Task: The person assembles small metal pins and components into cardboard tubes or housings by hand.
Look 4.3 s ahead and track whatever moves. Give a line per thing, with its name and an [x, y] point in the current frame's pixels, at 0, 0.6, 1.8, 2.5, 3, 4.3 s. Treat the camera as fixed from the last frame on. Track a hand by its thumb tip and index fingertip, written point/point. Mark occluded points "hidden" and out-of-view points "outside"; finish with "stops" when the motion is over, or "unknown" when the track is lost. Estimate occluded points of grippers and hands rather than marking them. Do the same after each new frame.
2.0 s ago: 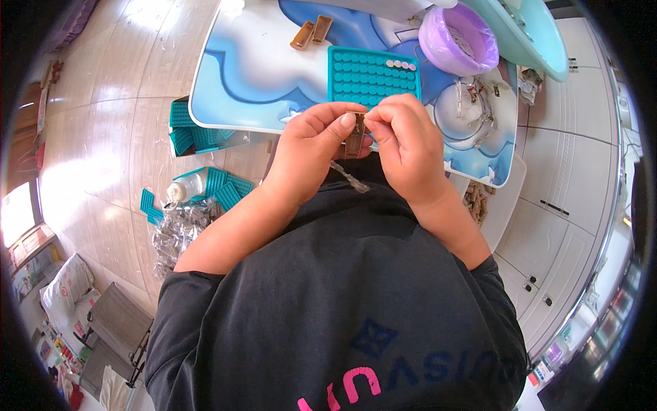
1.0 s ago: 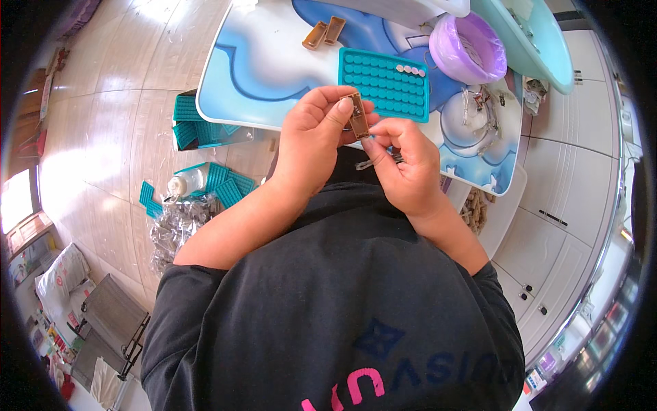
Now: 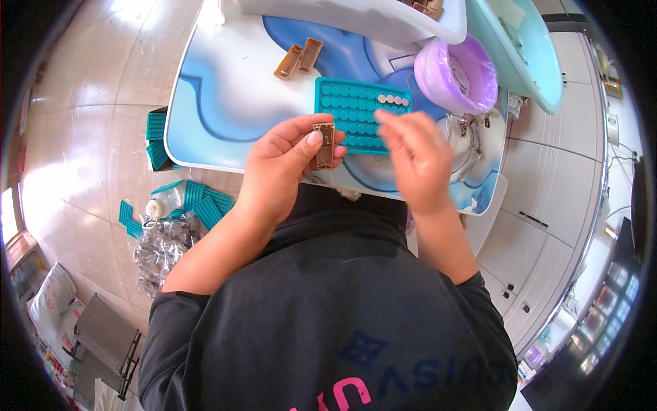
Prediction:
brown housing half with metal contacts: [324, 146] [329, 143] [332, 143] [330, 144] [331, 146] [308, 149]
bundled LED light wire: [343, 191] hidden [347, 189] [343, 188] [344, 192] [324, 200]
silver button battery: [382, 99] [336, 134] hidden hidden hidden hidden
silver button battery: [390, 100] [390, 100] [360, 118] hidden hidden hidden
silver button battery: [397, 101] [397, 101] hidden hidden [336, 129] hidden
left hand: [317, 132]/[329, 118] [319, 127]/[330, 116] [323, 129]/[332, 119] [322, 128]/[332, 118] [326, 132]/[336, 121] [302, 122]/[315, 124]
right hand: [369, 146]/[368, 124] [344, 140]/[351, 132] [368, 120]/[377, 115] [401, 106]/[404, 98] [338, 135]/[351, 128] [327, 42]/[330, 33]

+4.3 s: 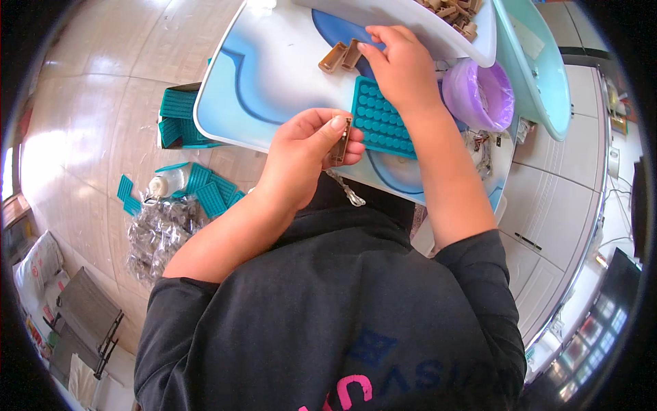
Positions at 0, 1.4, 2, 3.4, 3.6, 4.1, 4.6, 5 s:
brown housing half with metal contacts: [340, 142] [390, 180] [388, 180] [414, 181] [410, 171] [388, 172] [390, 178] [393, 176]
bundled LED light wire: [349, 192] [382, 231] [381, 224] [393, 212] [382, 214] [380, 213] [386, 215] [390, 216]
brown half-tube cover: [352, 54] [430, 184] [396, 183] [416, 177] [412, 168] [390, 173] [390, 179] [394, 177]
left hand: [339, 115]/[348, 119] [397, 159]/[407, 158] [388, 150]/[408, 155] [404, 190]/[401, 176] [407, 171]/[414, 156] [395, 151]/[406, 151] [391, 155]/[403, 156] [395, 151]/[408, 158]
right hand: [368, 46]/[371, 38] [408, 211]/[434, 160] [380, 208]/[408, 160] [433, 182]/[428, 167] [454, 151]/[458, 137] [468, 82]/[462, 72] [491, 115]/[492, 109] [419, 181]/[426, 175]

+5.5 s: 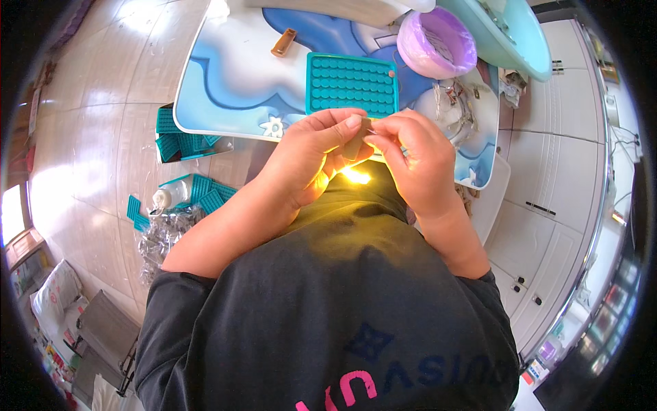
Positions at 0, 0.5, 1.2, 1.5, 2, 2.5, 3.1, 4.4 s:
brown housing half with metal contacts: [355, 139] [359, 143] [356, 139] [367, 128] hidden hidden hidden hidden
brown half-tube cover: [355, 139] [359, 143] [356, 139] [367, 128] hidden hidden hidden hidden
left hand: [354, 115]/[367, 119] [356, 118]/[372, 124] [350, 115]/[369, 125] [346, 107]/[366, 117] [277, 43]/[278, 37] outside outside [347, 86]/[359, 99]
right hand: [375, 138]/[381, 130] [379, 140]/[385, 134] [374, 138]/[382, 129] [370, 145]/[382, 127] [499, 199]/[503, 197] [482, 196]/[486, 193] [482, 158]/[483, 151] [442, 135]/[446, 135]

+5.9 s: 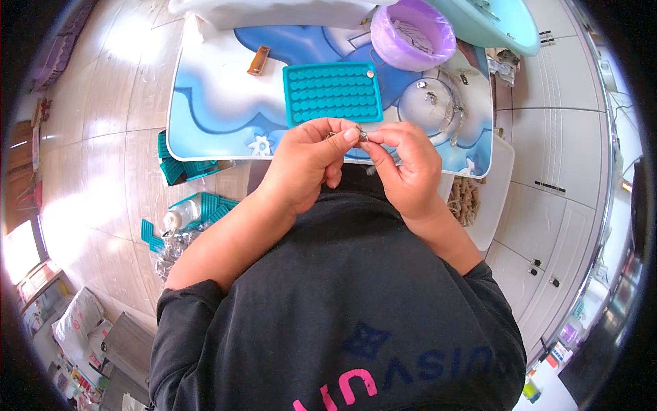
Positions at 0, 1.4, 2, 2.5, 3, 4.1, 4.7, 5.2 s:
brown housing half with metal contacts: [332, 139] [320, 143] [320, 148] [316, 143] [320, 152] [311, 129] [313, 131] [303, 129]
bundled LED light wire: [368, 167] [352, 187] [350, 190] [338, 194] [329, 178] [329, 179] [311, 166] [300, 160]
left hand: [353, 126]/[357, 135] [350, 139]/[350, 141] [349, 145]/[347, 146] [291, 102]/[332, 104] [305, 120]/[331, 109] [298, 110]/[295, 89] [302, 114]/[307, 103] [292, 115]/[303, 103]
right hand: [365, 146]/[375, 137] [367, 146]/[371, 137] [362, 156]/[367, 146] [335, 142]/[341, 135] [333, 135]/[333, 130] [334, 155]/[336, 139] [319, 159]/[319, 147] [312, 144]/[306, 122]

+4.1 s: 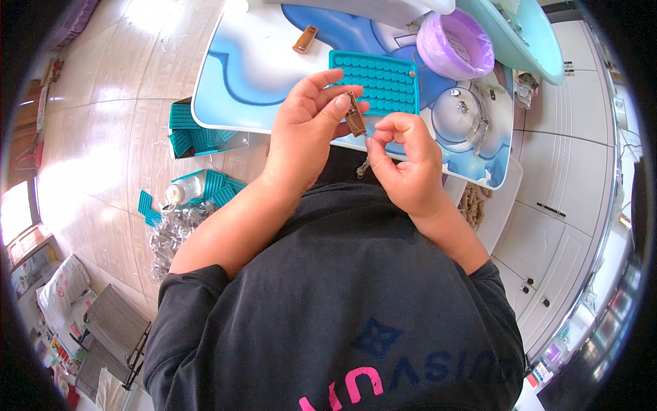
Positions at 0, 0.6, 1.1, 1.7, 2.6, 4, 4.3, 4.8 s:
brown housing half with metal contacts: [353, 115] [354, 117] [344, 114] [335, 110] [316, 106] [128, 142] [101, 173] [199, 138]
bundled LED light wire: [364, 166] [348, 152] [336, 144] [318, 144] hidden [158, 141] [131, 170] [217, 161]
teal battery tray, nearly empty: [375, 84] [375, 84] [375, 84] [375, 84] [375, 84] [269, 39] [203, 172] hidden
silver button battery: [412, 74] [412, 74] [412, 74] [374, 80] [317, 94] hidden hidden hidden
left hand: [346, 94]/[341, 74] [346, 99]/[350, 90] [333, 99]/[344, 89] [326, 91]/[337, 82] [301, 89]/[315, 80] [113, 150]/[120, 127] [90, 182]/[94, 160] [179, 129]/[195, 108]
right hand: [372, 144]/[379, 128] [356, 146]/[360, 134] [352, 129]/[350, 107] [415, 80]/[419, 78] [400, 121]/[407, 113] [329, 55]/[342, 58] [217, 157]/[229, 155] [348, 112]/[342, 103]

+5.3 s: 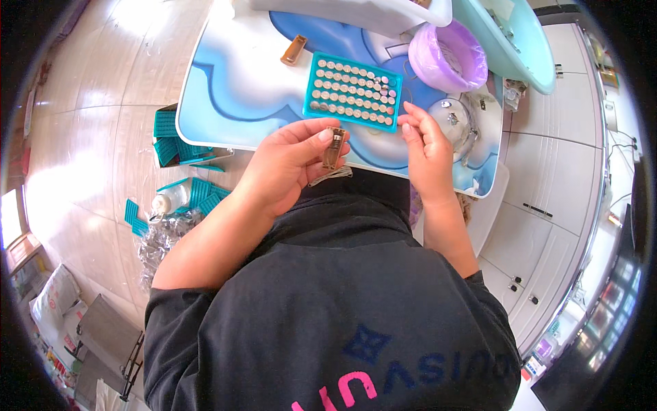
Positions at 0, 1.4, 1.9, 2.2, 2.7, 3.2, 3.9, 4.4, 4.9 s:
brown half-tube cover: [294, 49] [294, 49] [294, 49] [294, 49] [294, 49] [294, 49] [289, 53] [413, 97] [410, 128]
brown housing half with metal contacts: [334, 148] [348, 143] [349, 144] [349, 144] [346, 147] [342, 148] [287, 139] [293, 143] [339, 151]
bundled LED light wire: [332, 176] [346, 173] [347, 174] [346, 174] [347, 174] [344, 175] [311, 168] [319, 175] [347, 183]
silver button battery: hidden hidden [385, 114] [385, 115] [353, 129] hidden hidden hidden hidden
left hand: [324, 131]/[336, 123] [342, 125]/[350, 123] [343, 126]/[351, 123] [344, 126]/[352, 123] [344, 126]/[353, 124] [340, 124]/[349, 123] [279, 117]/[293, 112] [287, 121]/[301, 118] [338, 126]/[350, 127]
right hand: [407, 124]/[407, 108] [391, 116]/[395, 106] [389, 119]/[395, 113] [388, 122]/[395, 116] [360, 133]/[368, 129] [358, 134]/[361, 128] [290, 50]/[295, 42] [415, 104]/[419, 96] [403, 153]/[414, 122]

